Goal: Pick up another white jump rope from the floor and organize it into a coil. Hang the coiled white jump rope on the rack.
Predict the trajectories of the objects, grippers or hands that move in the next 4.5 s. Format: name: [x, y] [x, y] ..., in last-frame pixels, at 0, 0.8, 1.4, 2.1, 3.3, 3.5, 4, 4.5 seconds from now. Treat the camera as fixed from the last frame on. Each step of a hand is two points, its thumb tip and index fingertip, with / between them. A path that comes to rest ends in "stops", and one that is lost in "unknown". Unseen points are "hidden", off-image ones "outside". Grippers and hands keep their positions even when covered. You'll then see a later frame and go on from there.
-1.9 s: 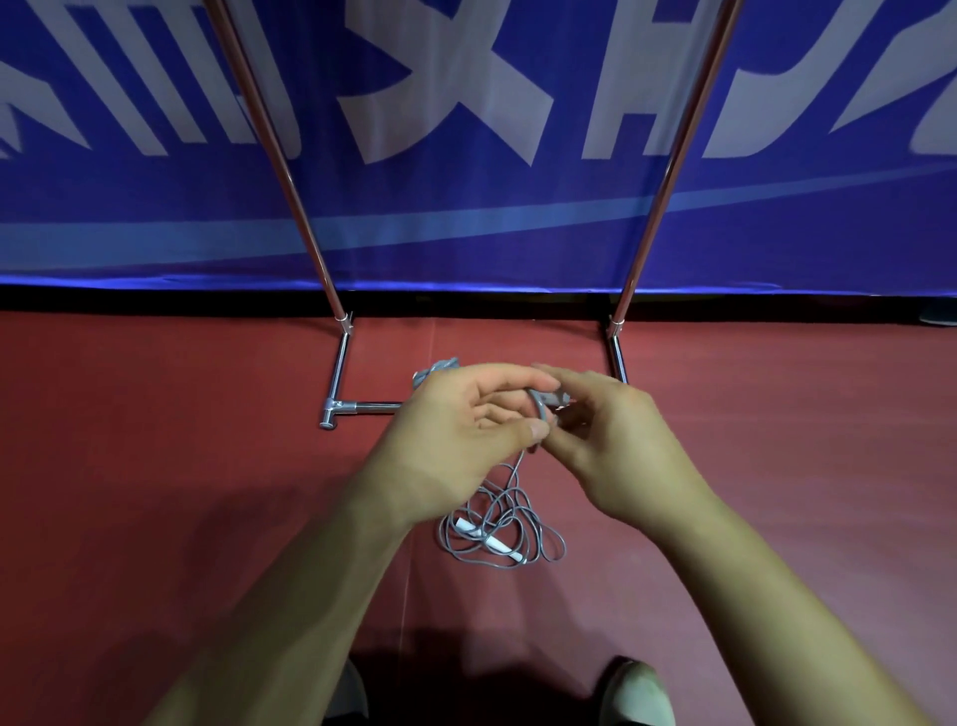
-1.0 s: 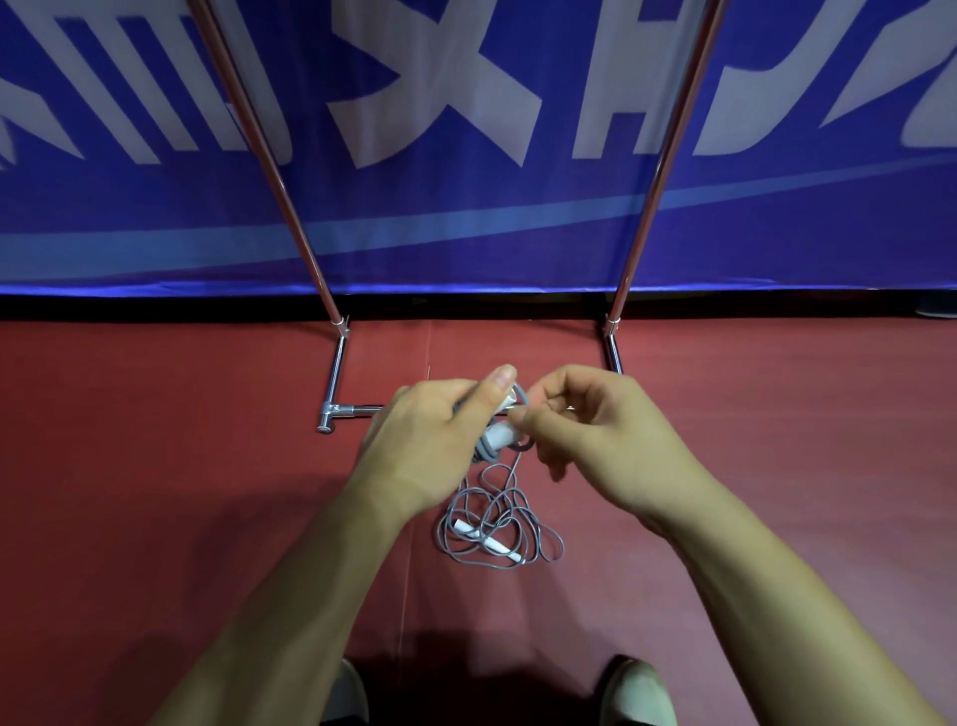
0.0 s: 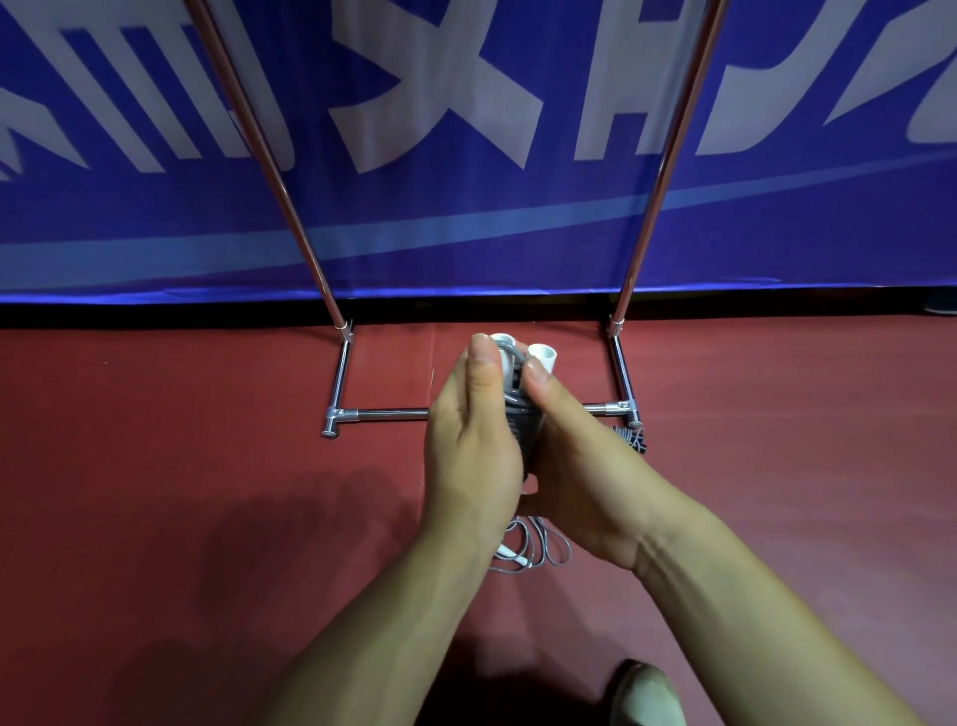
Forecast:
white-handled jump rope with gray cord: [519, 409] [524, 423] [525, 416] [527, 425] hidden hidden hidden outside
left hand: [483, 342]/[543, 360] [496, 346]/[505, 360] [482, 339]/[491, 352] [502, 367]/[517, 331] unknown
right hand: [520, 369]/[469, 362] [513, 383]/[470, 398] [517, 401]/[483, 404] [539, 353]/[465, 417] unknown

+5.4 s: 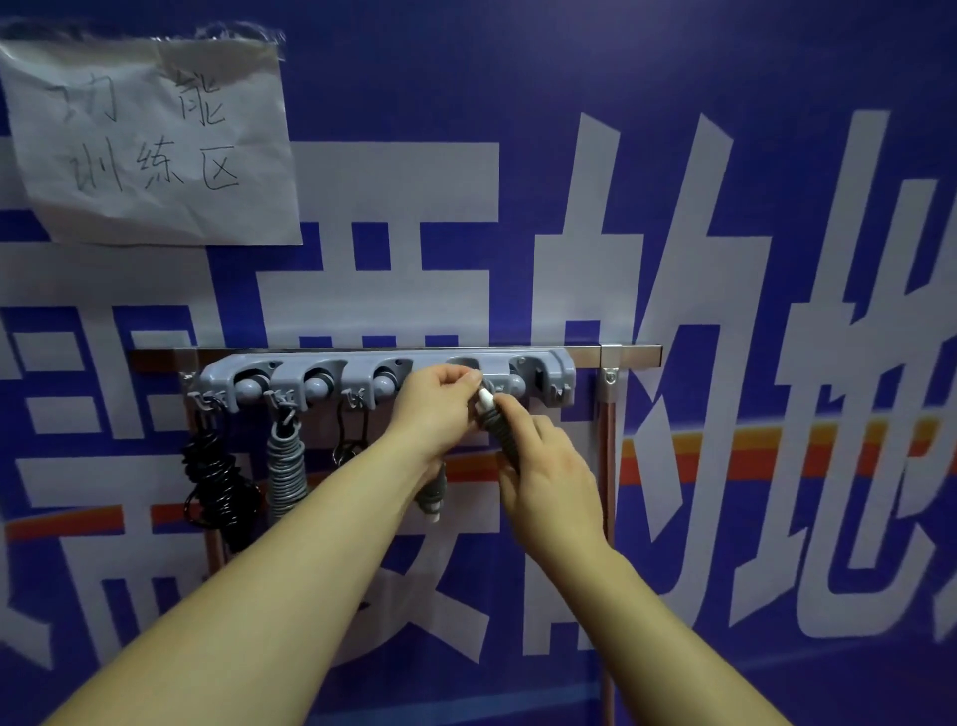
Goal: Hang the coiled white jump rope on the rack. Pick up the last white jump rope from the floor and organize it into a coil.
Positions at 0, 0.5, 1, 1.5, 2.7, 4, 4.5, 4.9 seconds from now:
white-handled jump rope with gray cord: [505, 439] [527, 458] [518, 435] [521, 439] [494, 473] hidden hidden hidden
left hand: [475, 374]/[486, 381] [502, 404]/[509, 411] [493, 369]/[502, 372] [501, 377]/[504, 381] [470, 661]/[485, 650] outside outside outside
right hand: [501, 456]/[501, 390] [523, 477]/[513, 411] [511, 455]/[515, 385] [512, 451]/[511, 384] [482, 682]/[477, 642] outside outside outside

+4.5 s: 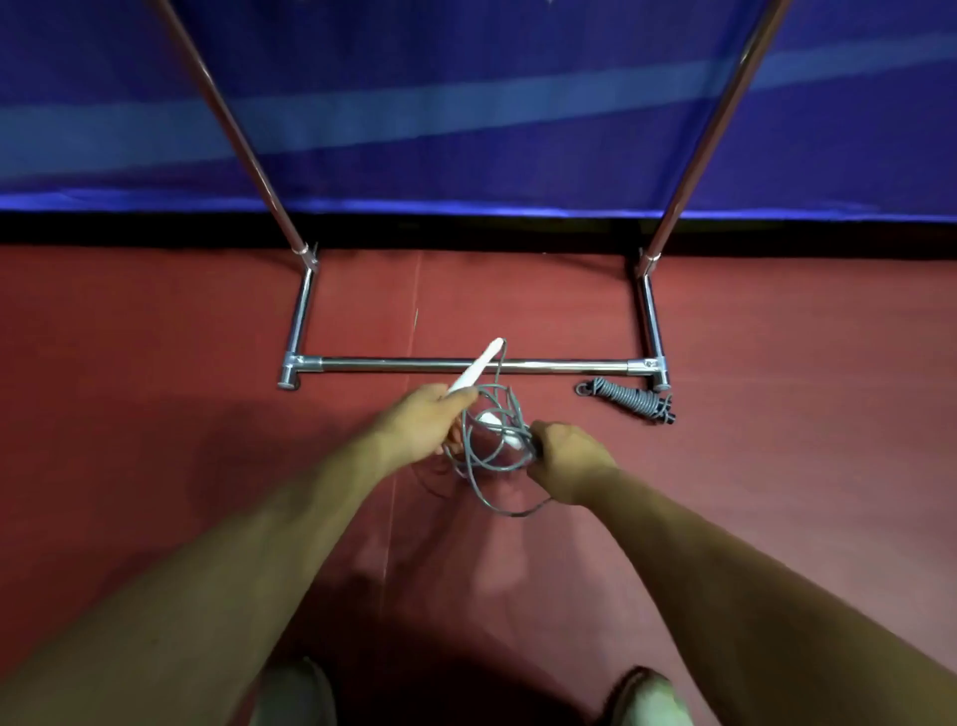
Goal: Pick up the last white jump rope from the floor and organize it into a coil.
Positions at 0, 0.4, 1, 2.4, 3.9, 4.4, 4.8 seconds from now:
white-handled jump rope with gray cord: [493, 430] [505, 363] [414, 455] [480, 482] [430, 570] [409, 527] [393, 456]
left hand: [468, 391]/[465, 418] [456, 322]/[469, 360] [442, 410]/[347, 440] [403, 288]/[443, 339] [616, 416]/[574, 502] [511, 494]/[455, 496] [453, 260]/[436, 335]
right hand: [521, 460]/[528, 444] [509, 432]/[524, 438] [397, 537]/[392, 572] [595, 459]/[548, 228] [519, 436]/[520, 419] [588, 298]/[535, 338] [521, 349]/[479, 408]

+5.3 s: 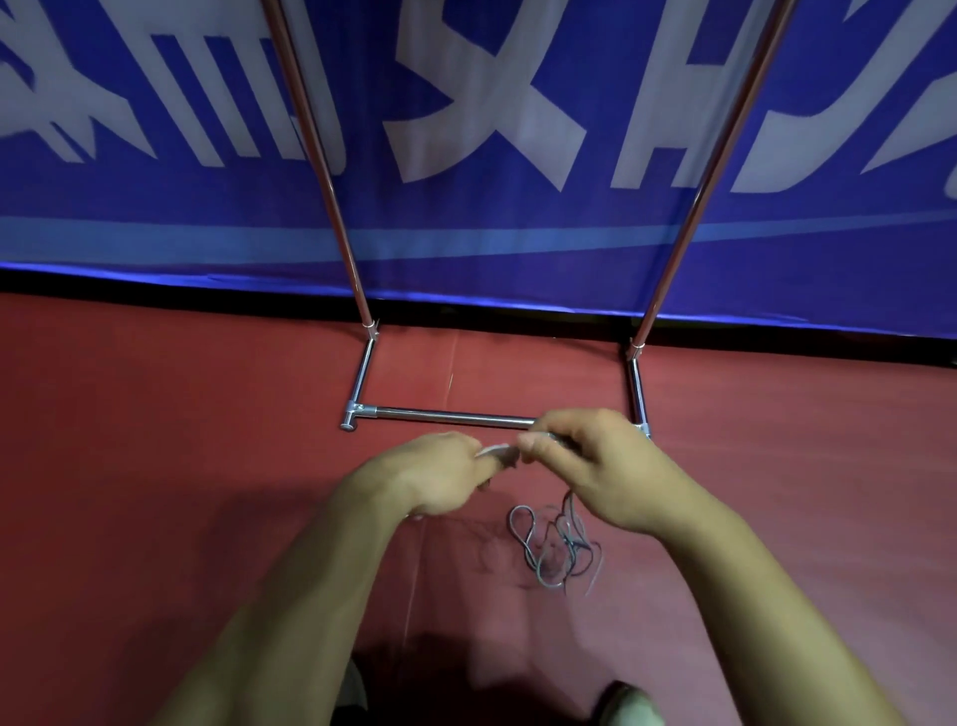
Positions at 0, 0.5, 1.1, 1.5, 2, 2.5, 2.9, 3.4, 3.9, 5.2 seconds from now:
white-handled jump rope with gray cord: [505, 461] [513, 425] [509, 465] [507, 489] [499, 467] [504, 470] [495, 458] [490, 471] [492, 454] [494, 491]
left hand: [518, 447]/[484, 488] [534, 425]/[493, 446] [552, 423]/[563, 454] [545, 462]/[550, 484] [546, 438]/[538, 444] [550, 440]/[543, 442] [545, 408]/[520, 446] [549, 425]/[531, 444] [529, 452]/[516, 454] [469, 493]/[480, 500]
right hand: [521, 434]/[524, 462] [619, 355]/[605, 394] [579, 380]/[562, 394] [601, 386]/[566, 367] [569, 411]/[556, 439] [604, 398]/[574, 408] [566, 401]/[549, 370] [550, 401]/[529, 403] [564, 395]/[558, 407] [510, 450]/[514, 463]

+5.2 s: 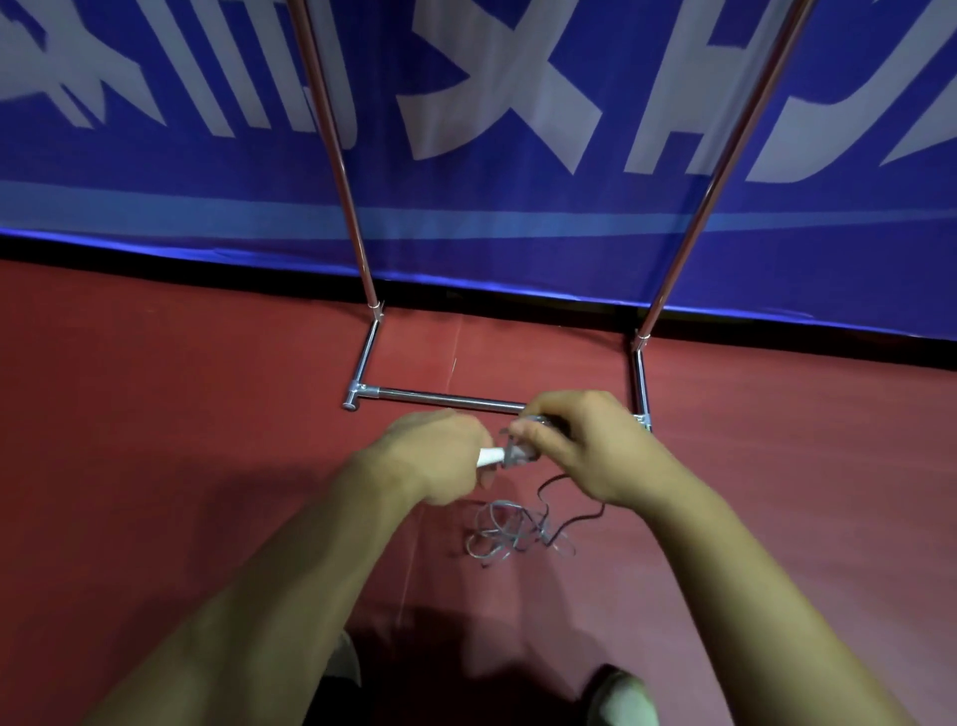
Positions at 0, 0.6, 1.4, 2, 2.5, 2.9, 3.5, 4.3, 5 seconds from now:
white-handled jump rope with gray cord: [496, 464] [491, 424] [483, 430] [477, 396] [511, 492] [501, 413] [516, 432] [529, 469] [502, 440]
left hand: [471, 466]/[482, 474] [469, 429]/[473, 428] [468, 425]/[474, 422] [462, 412]/[478, 390] [498, 525]/[478, 501] [517, 436]/[507, 440] [499, 444]/[500, 418] [503, 480]/[490, 458] [466, 435]/[475, 424]
right hand: [514, 423]/[517, 438] [491, 435]/[500, 452] [492, 431]/[505, 448] [497, 421]/[506, 447] [489, 473]/[516, 455] [519, 402]/[520, 424] [505, 395]/[525, 452] [534, 452]/[540, 445] [499, 469]/[492, 479]

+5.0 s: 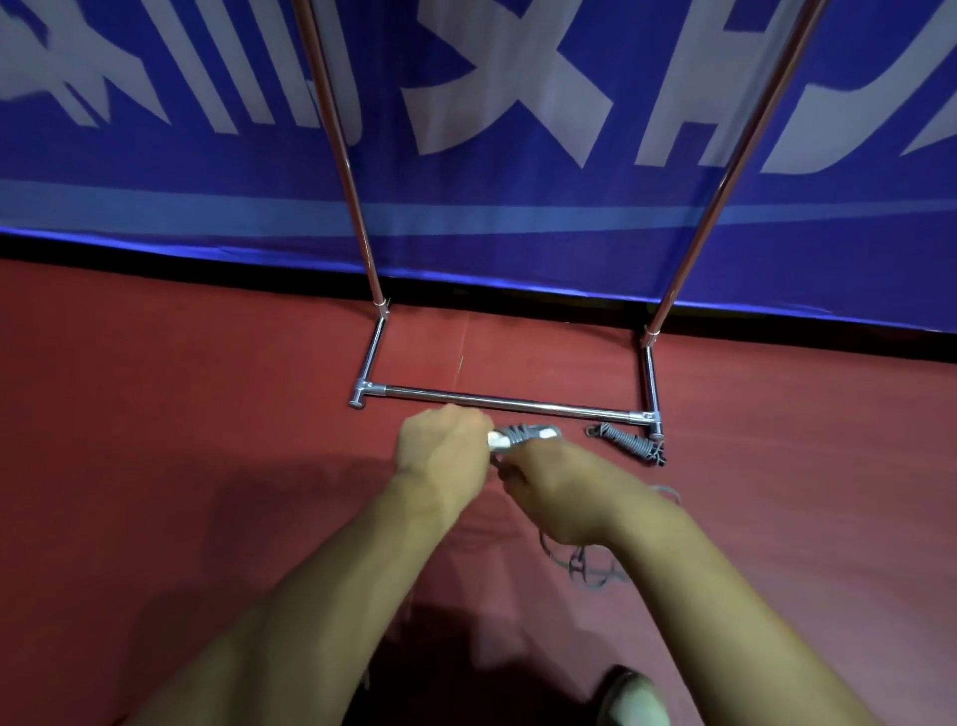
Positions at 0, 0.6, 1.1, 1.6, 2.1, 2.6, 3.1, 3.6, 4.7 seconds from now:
white-handled jump rope with gray cord: [511, 440] [590, 467] [564, 430] [561, 441] [528, 392] [541, 394] [532, 420] [569, 476] [534, 400]
left hand: [475, 435]/[484, 424] [534, 462]/[531, 459] [533, 432]/[587, 368] [510, 429]/[563, 412] [519, 410]/[530, 390] [556, 423]/[553, 413] [543, 391]/[486, 442] [530, 443]/[533, 447] [505, 376]/[518, 396]
right hand: [508, 470]/[502, 481] [570, 426]/[578, 421] [578, 440]/[560, 417] [605, 402]/[605, 399] [552, 469]/[553, 436] [516, 432]/[522, 431] [514, 460]/[516, 468] [567, 430]/[555, 418] [536, 438]/[539, 458]

